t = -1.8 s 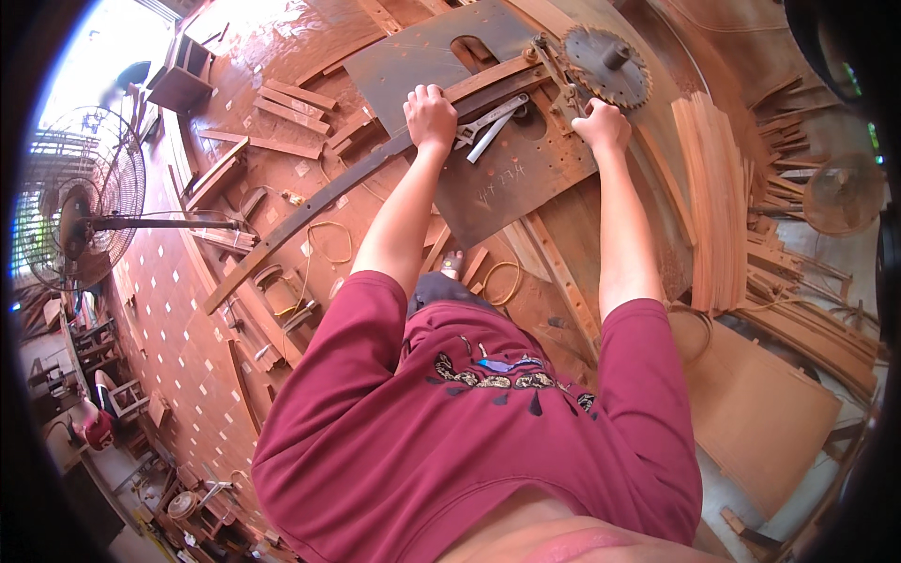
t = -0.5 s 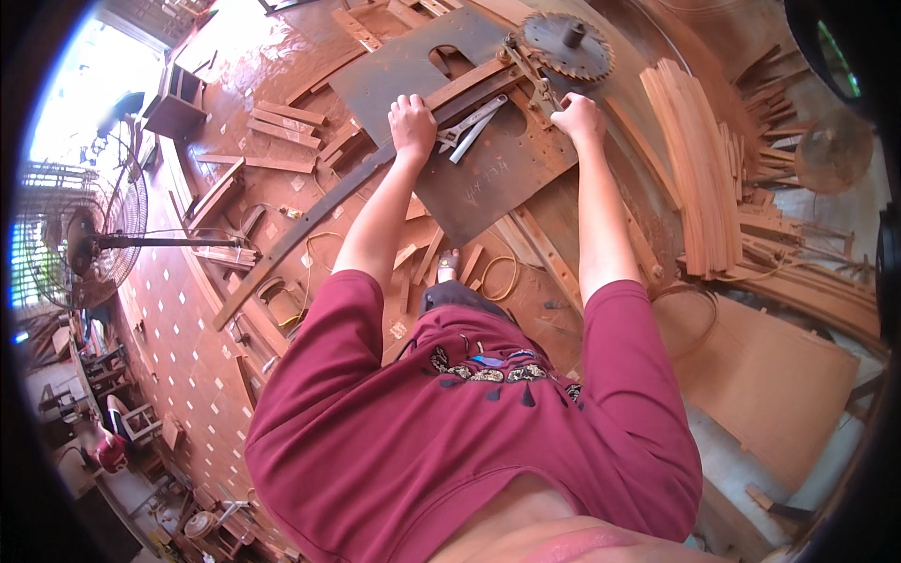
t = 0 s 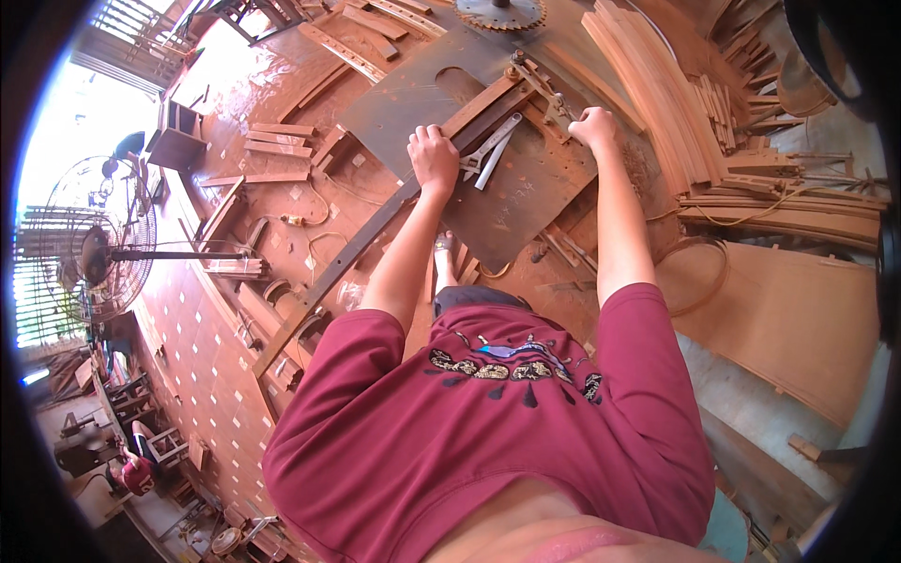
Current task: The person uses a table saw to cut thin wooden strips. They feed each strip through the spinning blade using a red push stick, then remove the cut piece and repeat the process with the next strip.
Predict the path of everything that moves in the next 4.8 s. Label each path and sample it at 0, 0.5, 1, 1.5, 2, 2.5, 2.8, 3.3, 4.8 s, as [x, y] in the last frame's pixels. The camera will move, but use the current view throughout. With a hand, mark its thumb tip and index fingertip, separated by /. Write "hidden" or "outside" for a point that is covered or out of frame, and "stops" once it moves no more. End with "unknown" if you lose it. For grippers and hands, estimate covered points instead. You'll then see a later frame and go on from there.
curved wooden strip: [466, 114] [481, 126] [457, 107] [405, 66] [373, 43] [375, 44] [393, 59] [457, 103] [379, 50]
metal sliding saw table with curved fence: [472, 151] [487, 160] [465, 139] [409, 95] [377, 67] [384, 70] [404, 85] [465, 131] [390, 71]
red-handled toggle clamp lever: [579, 124] [594, 136] [565, 110] [503, 62] [458, 32] [469, 37] [494, 59] [572, 130] [468, 55]
left hand: [442, 137]/[438, 130] [458, 149]/[452, 142] [435, 130]/[431, 123] [386, 88]/[383, 84] [353, 64]/[351, 62] [356, 64]/[351, 63] [372, 80]/[369, 79] [433, 128]/[426, 123] [357, 68]/[352, 68]
right hand: [580, 129]/[583, 126] [594, 138]/[595, 124] [567, 112]/[564, 94] [507, 64]/[506, 52] [459, 38]/[460, 26] [465, 38]/[475, 39] [493, 62]/[500, 67] [562, 122]/[565, 126] [463, 49]/[468, 54]

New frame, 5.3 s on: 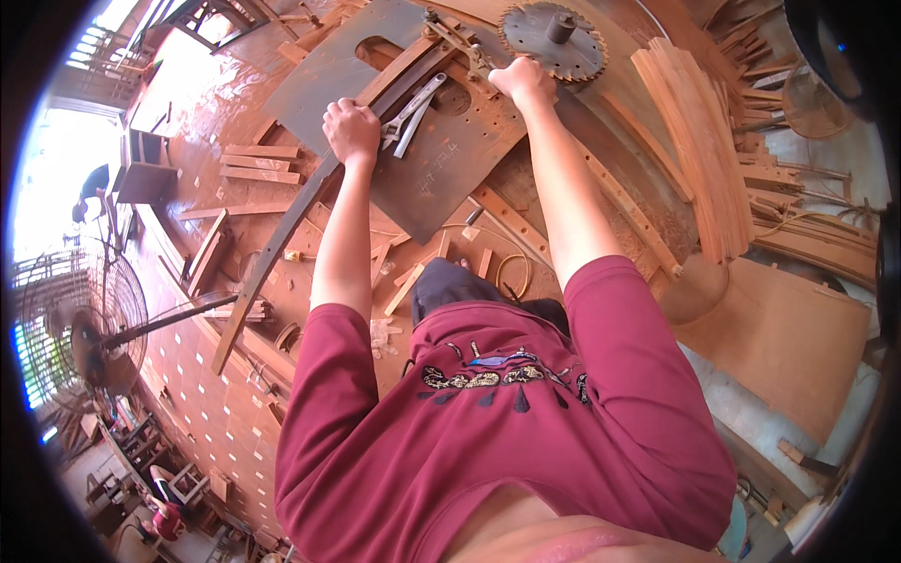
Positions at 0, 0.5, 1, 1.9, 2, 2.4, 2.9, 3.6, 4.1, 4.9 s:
curved wooden strip: [384, 79] [416, 104] [512, 179] [532, 199] [524, 185] [449, 128] [388, 81] [403, 96] [496, 166] [548, 211]
metal sliding saw table with curved fence: [400, 115] [432, 138] [508, 198] [525, 217] [520, 208] [458, 161] [407, 121] [423, 126] [496, 187] [537, 224]
red-handled toggle clamp lever: [504, 80] [550, 127] [642, 215] [659, 237] [655, 227] [600, 161] [533, 102] [552, 118] [635, 205] [669, 247]
left hand: [358, 108]/[350, 107] [392, 132]/[381, 131] [488, 209]/[476, 203] [509, 231]/[498, 224] [497, 218]/[486, 211] [427, 158]/[417, 155] [365, 113]/[356, 110] [381, 125]/[371, 122] [471, 197]/[460, 191] [524, 242]/[513, 236]
right hand: [502, 78]/[515, 77] [537, 119]/[546, 126] [620, 206]/[627, 206] [646, 229]/[641, 225] [637, 217]/[633, 214] [575, 151]/[568, 152] [503, 93]/[502, 100] [517, 105]/[519, 112] [612, 193]/[609, 195] [652, 237]/[642, 239]

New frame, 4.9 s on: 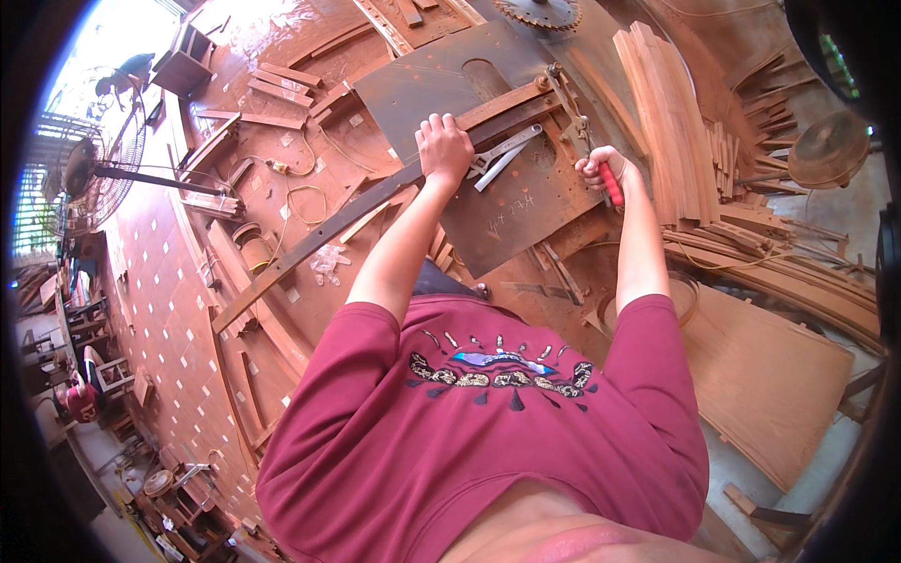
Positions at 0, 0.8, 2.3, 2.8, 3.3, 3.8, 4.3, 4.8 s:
curved wooden strip: [486, 110] [432, 42] [426, 35] [471, 90] [489, 106] [303, 143] [307, 220] hidden
metal sliding saw table with curved fence: [486, 146] [434, 73] [426, 67] [475, 127] [489, 145] [464, 130] stops
red-handled toggle clamp lever: [610, 182] [540, 78] [529, 68] [583, 142] [613, 156] [616, 161] [628, 177] [604, 160]
left hand: [458, 132]/[449, 124] [405, 59]/[398, 56] [409, 51]/[396, 47] [452, 108]/[438, 103] [465, 125]/[450, 120] [266, 161]/[264, 179] [285, 211]/[277, 222] [364, 159]/[369, 172]
right hand: [590, 165]/[581, 168] [527, 75]/[519, 82] [516, 57]/[520, 66] [569, 132]/[582, 140] [617, 164]/[620, 172] [611, 164]/[619, 171] [628, 189]/[638, 200] [602, 170]/[615, 181]

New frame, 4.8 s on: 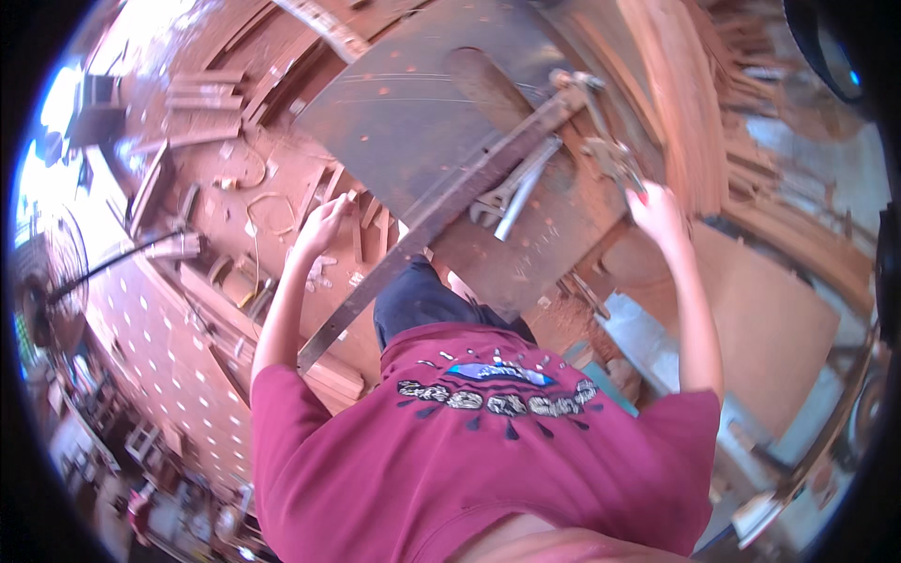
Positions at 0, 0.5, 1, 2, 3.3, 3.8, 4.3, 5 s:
curved wooden strip: hidden [637, 50] outside [470, 106] [477, 93] [484, 92] [474, 87] [469, 99]
red-handled toggle clamp lever: [643, 198] [648, 199] [648, 199] [641, 179] [642, 144] [654, 141] [637, 137] [626, 176]
left hand: [343, 197]/[350, 203] [328, 273]/[331, 272] [334, 282]/[326, 272] [442, 133]/[421, 130] [464, 128]/[418, 123] [465, 118]/[427, 123] [428, 111]/[413, 120] [431, 116]/[418, 122]
right hand: [631, 192]/[642, 200] [616, 95]/[628, 87] [657, 54]/[674, 42] [632, 144]/[632, 154] [647, 100]/[645, 102] [691, 60]/[692, 60] [645, 118]/[633, 118] [641, 188]/[643, 177]

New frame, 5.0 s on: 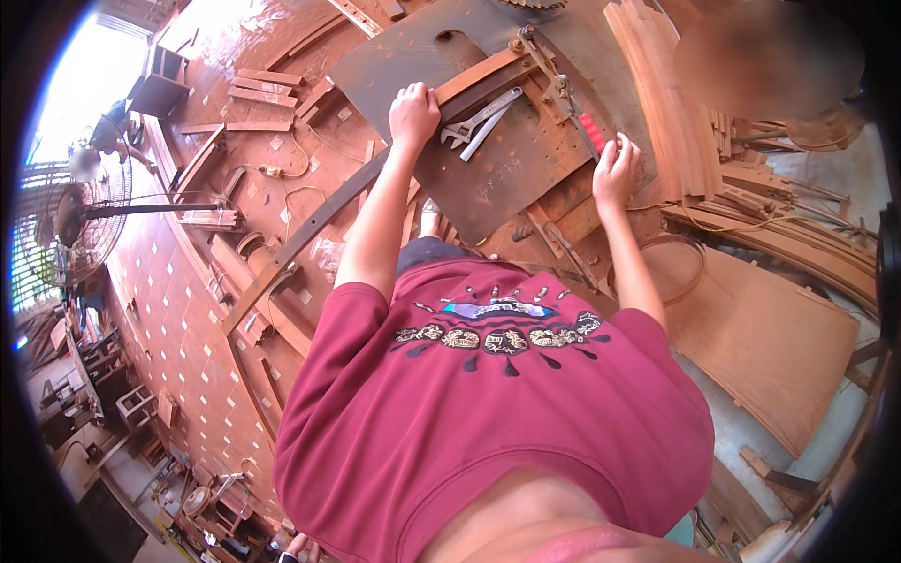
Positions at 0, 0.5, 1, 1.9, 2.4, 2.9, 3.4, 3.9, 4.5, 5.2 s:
curved wooden strip: [465, 80] [464, 79] [460, 72] [420, 28] [418, 26] [453, 63] [469, 109] [447, 82] [385, 30] [370, 9]
metal sliding saw table with curved fence: [465, 113] [464, 112] [458, 104] [419, 58] [414, 53] [451, 98] [486, 140] [469, 115] [398, 44] [376, 24]
red-handled toggle clamp lever: [594, 134] [591, 132] [591, 132] [591, 132] [536, 58] [573, 109] [597, 143] [575, 116] [512, 45] [488, 20]
left hand: [434, 90]/[426, 97] [431, 89]/[424, 95] [428, 82]/[420, 87] [389, 39]/[383, 43] [390, 38]/[383, 43] [428, 80]/[418, 82] [452, 138]/[430, 117] [420, 104]/[395, 94] [348, 40]/[313, 52] [333, 23]/[304, 32]
right hand: [610, 144]/[612, 136] [480, 281]/[478, 277] [478, 260]/[476, 257] [491, 246]/[494, 250] [516, 57]/[540, 55] [556, 100]/[565, 111] [584, 136]/[590, 148] [564, 110]/[570, 125] [499, 41]/[506, 52] [473, 15]/[481, 27]

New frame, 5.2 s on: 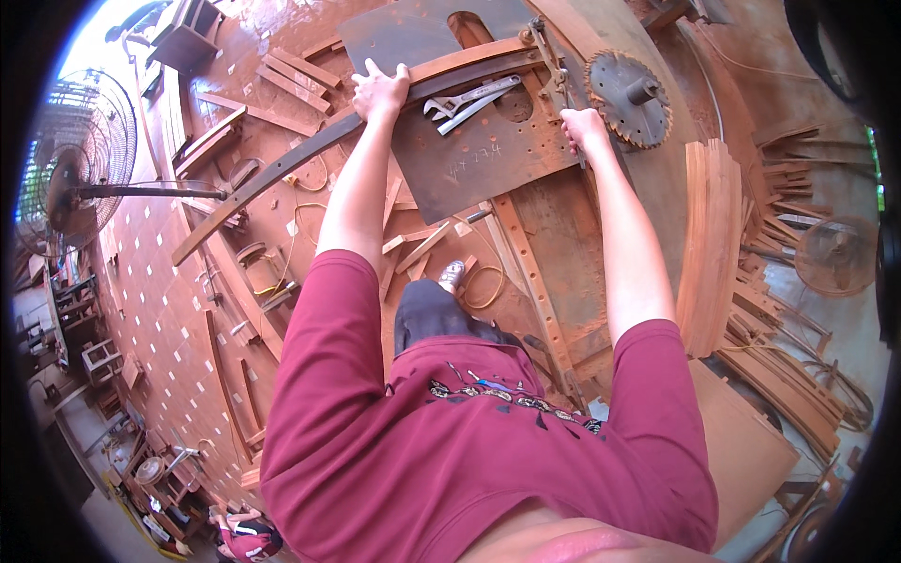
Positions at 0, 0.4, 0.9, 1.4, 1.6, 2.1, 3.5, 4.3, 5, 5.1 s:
curved wooden strip: [450, 61] [444, 60] [456, 80] [493, 158] [514, 203] [530, 242] [442, 70] [442, 62] [498, 177] [506, 186]
metal sliding saw table with curved fence: [459, 99] [461, 95] [476, 117] [508, 198] [527, 243] [541, 279] [464, 107] [464, 97] [518, 216] [525, 225]
red-handled toggle clamp lever: [576, 124] [572, 120] [582, 143] [615, 226] [625, 267] [632, 297] [573, 126] [577, 114] [623, 240] [627, 248]
left hand: [403, 66]/[364, 62] [400, 65]/[362, 57] [411, 84]/[370, 74] [449, 164]/[406, 148] [469, 210]/[425, 191] [481, 252]/[444, 231] [392, 76]/[365, 69] [393, 66]/[367, 62] [452, 181]/[419, 170] [457, 191]/[426, 181]
right hand: [564, 116]/[567, 132] [559, 110]/[565, 128] [573, 136]/[574, 149] [607, 222]/[606, 232] [618, 261]/[618, 273] [624, 294]/[624, 304] [568, 123]/[575, 122] [567, 116]/[574, 110] [620, 241]/[625, 233] [623, 251]/[628, 242]

